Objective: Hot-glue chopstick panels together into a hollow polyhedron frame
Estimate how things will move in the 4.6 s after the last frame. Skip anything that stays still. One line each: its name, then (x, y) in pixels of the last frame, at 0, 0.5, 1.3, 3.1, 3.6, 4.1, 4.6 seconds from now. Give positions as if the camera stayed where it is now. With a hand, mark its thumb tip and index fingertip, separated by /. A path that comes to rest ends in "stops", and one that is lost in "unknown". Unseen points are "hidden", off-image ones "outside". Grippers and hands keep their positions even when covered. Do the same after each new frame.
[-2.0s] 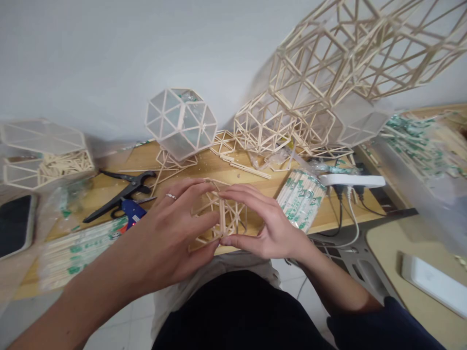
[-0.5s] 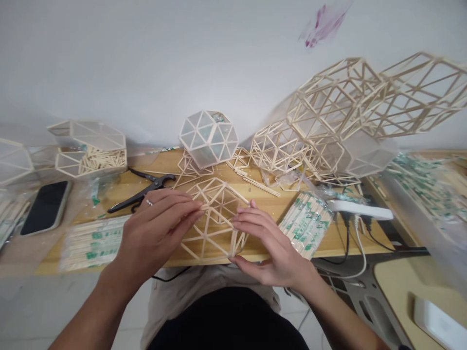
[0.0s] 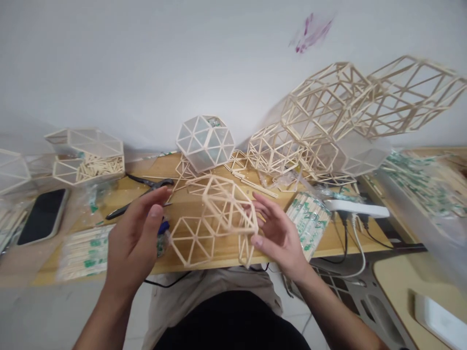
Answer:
partly built chopstick polyhedron frame: (217, 220) (219, 217) (225, 211) stops
translucent-paneled polyhedron container: (205, 144) (205, 144) (205, 144) (209, 145) (157, 134) (160, 151) (151, 150)
hexagonal chopstick panel: (238, 161) (238, 161) (238, 161) hidden (230, 161) (221, 146) (201, 152)
hexagonal chopstick panel: hidden hidden hidden hidden (231, 163) (223, 147) (215, 148)
plastic bag of wrapped chopsticks: (306, 226) (306, 226) (306, 226) hidden (297, 233) stops
left hand: (159, 205)/(166, 191) (184, 224)/(182, 204) (181, 232)/(184, 222) (209, 159)/(206, 124) (163, 136)/(140, 114) (165, 146)/(148, 125) (223, 174)/(202, 119)
right hand: (250, 239)/(255, 195) (255, 215)/(248, 210) (255, 221)/(256, 206) unknown

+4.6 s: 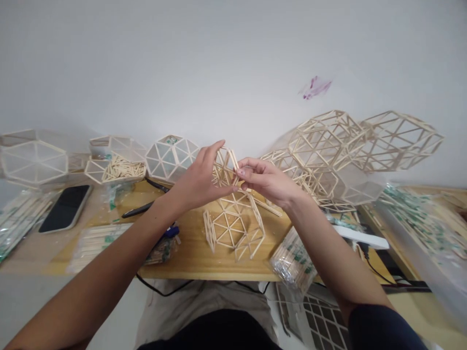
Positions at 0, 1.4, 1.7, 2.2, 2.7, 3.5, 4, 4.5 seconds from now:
partly built chopstick polyhedron frame: (233, 225) (233, 225) (233, 225) (233, 237) (234, 240) (233, 239) (233, 241) (232, 243)
hexagonal chopstick panel: (223, 168) (176, 238) (173, 233) (198, 197) (213, 193) (216, 199) (215, 203) (217, 205)
hexagonal chopstick panel: (235, 166) (259, 215) (258, 215) (267, 223) stops
left hand: (237, 188)/(226, 142) (182, 241)/(174, 239) (177, 240)/(174, 235) (195, 204)/(199, 203) (210, 198)/(211, 203) (211, 204)/(211, 209) (211, 208)/(211, 209) (214, 211)/(215, 210)
right hand: (235, 174)/(237, 172) (262, 209)/(262, 205) (247, 201)/(245, 198) (257, 219)/(256, 218) (257, 215)/(250, 209) (232, 204)/(224, 199) (231, 205)/(224, 201) (229, 208)/(224, 204)

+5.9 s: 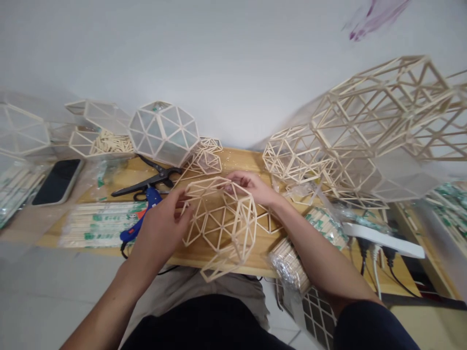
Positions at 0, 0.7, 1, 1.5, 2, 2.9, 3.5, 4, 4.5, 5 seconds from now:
partly built chopstick polyhedron frame: (221, 227) (203, 230) (202, 226) (211, 204) (212, 209) (225, 215) stops
hexagonal chopstick panel: (207, 188) (216, 191) (219, 188) (215, 183) (192, 193) (217, 205) stops
plastic bag of wrapped chopsticks: (304, 250) (304, 250) (304, 250) (304, 250) (308, 248) (321, 249) stops
left hand: (198, 205)/(191, 190) (207, 183)/(209, 176) (207, 179)/(211, 169) (205, 170)/(214, 156) (192, 190)/(188, 179) (223, 205)/(214, 195) (224, 201)/(216, 190) stops
right hand: (225, 191)/(224, 187) (238, 215)/(237, 205) (237, 214)/(237, 202) (229, 209)/(235, 200) (226, 220)/(225, 175) (236, 249)/(240, 182) (230, 245)/(242, 177) (241, 235)/(249, 190) (249, 228)/(250, 194) (246, 229)/(249, 192)

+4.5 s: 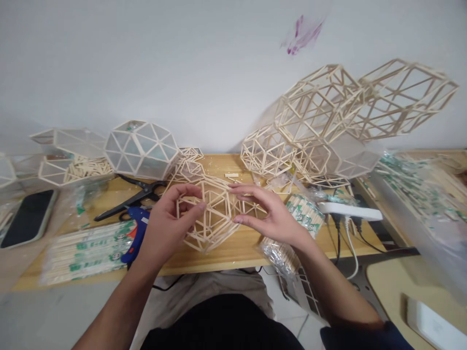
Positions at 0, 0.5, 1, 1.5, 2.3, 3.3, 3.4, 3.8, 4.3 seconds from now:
hexagonal chopstick panel: (204, 206) (204, 206) (204, 206) (206, 206) (205, 207) (207, 210) (206, 211) (202, 212) (194, 211)
left hand: (208, 204)/(199, 194) (207, 202)/(199, 194) (209, 202)/(200, 192) (210, 203)/(202, 194) (209, 202)/(200, 193) (209, 205)/(189, 188) (208, 206)/(190, 191) (200, 207)/(195, 197) (200, 208)/(192, 186)
right hand: (233, 223)/(229, 193) (231, 224)/(228, 191) (231, 224)/(228, 190) (228, 233)/(227, 181) (219, 238)/(222, 183) (219, 245)/(216, 184) (220, 246)/(217, 184) (219, 243)/(223, 184) (224, 229)/(222, 196)

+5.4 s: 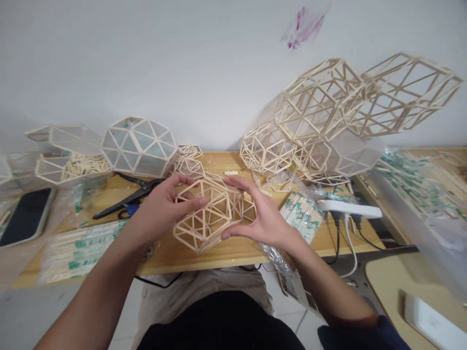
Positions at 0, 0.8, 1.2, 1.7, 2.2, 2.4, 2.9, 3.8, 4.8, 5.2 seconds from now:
left hand: (212, 202)/(197, 186) (212, 206)/(202, 186) (212, 207)/(202, 188) (208, 203)/(202, 190) (196, 200)/(193, 198) (199, 195)/(197, 208) (200, 198)/(198, 212) (204, 199)/(199, 214) stops
right hand: (219, 242)/(225, 180) (215, 247)/(211, 183) (217, 249)/(214, 183) (220, 248)/(215, 188) (219, 249)/(213, 189) (218, 249)/(215, 186) stops

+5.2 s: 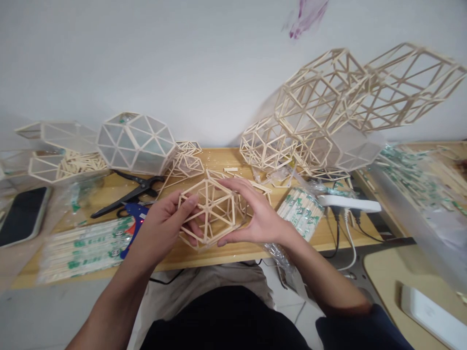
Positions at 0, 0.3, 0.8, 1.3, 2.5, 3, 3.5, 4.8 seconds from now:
right hand: (217, 247)/(215, 181) (217, 249)/(216, 187) (218, 247)/(220, 199) (219, 248)/(215, 181) (217, 241)/(209, 177) unknown

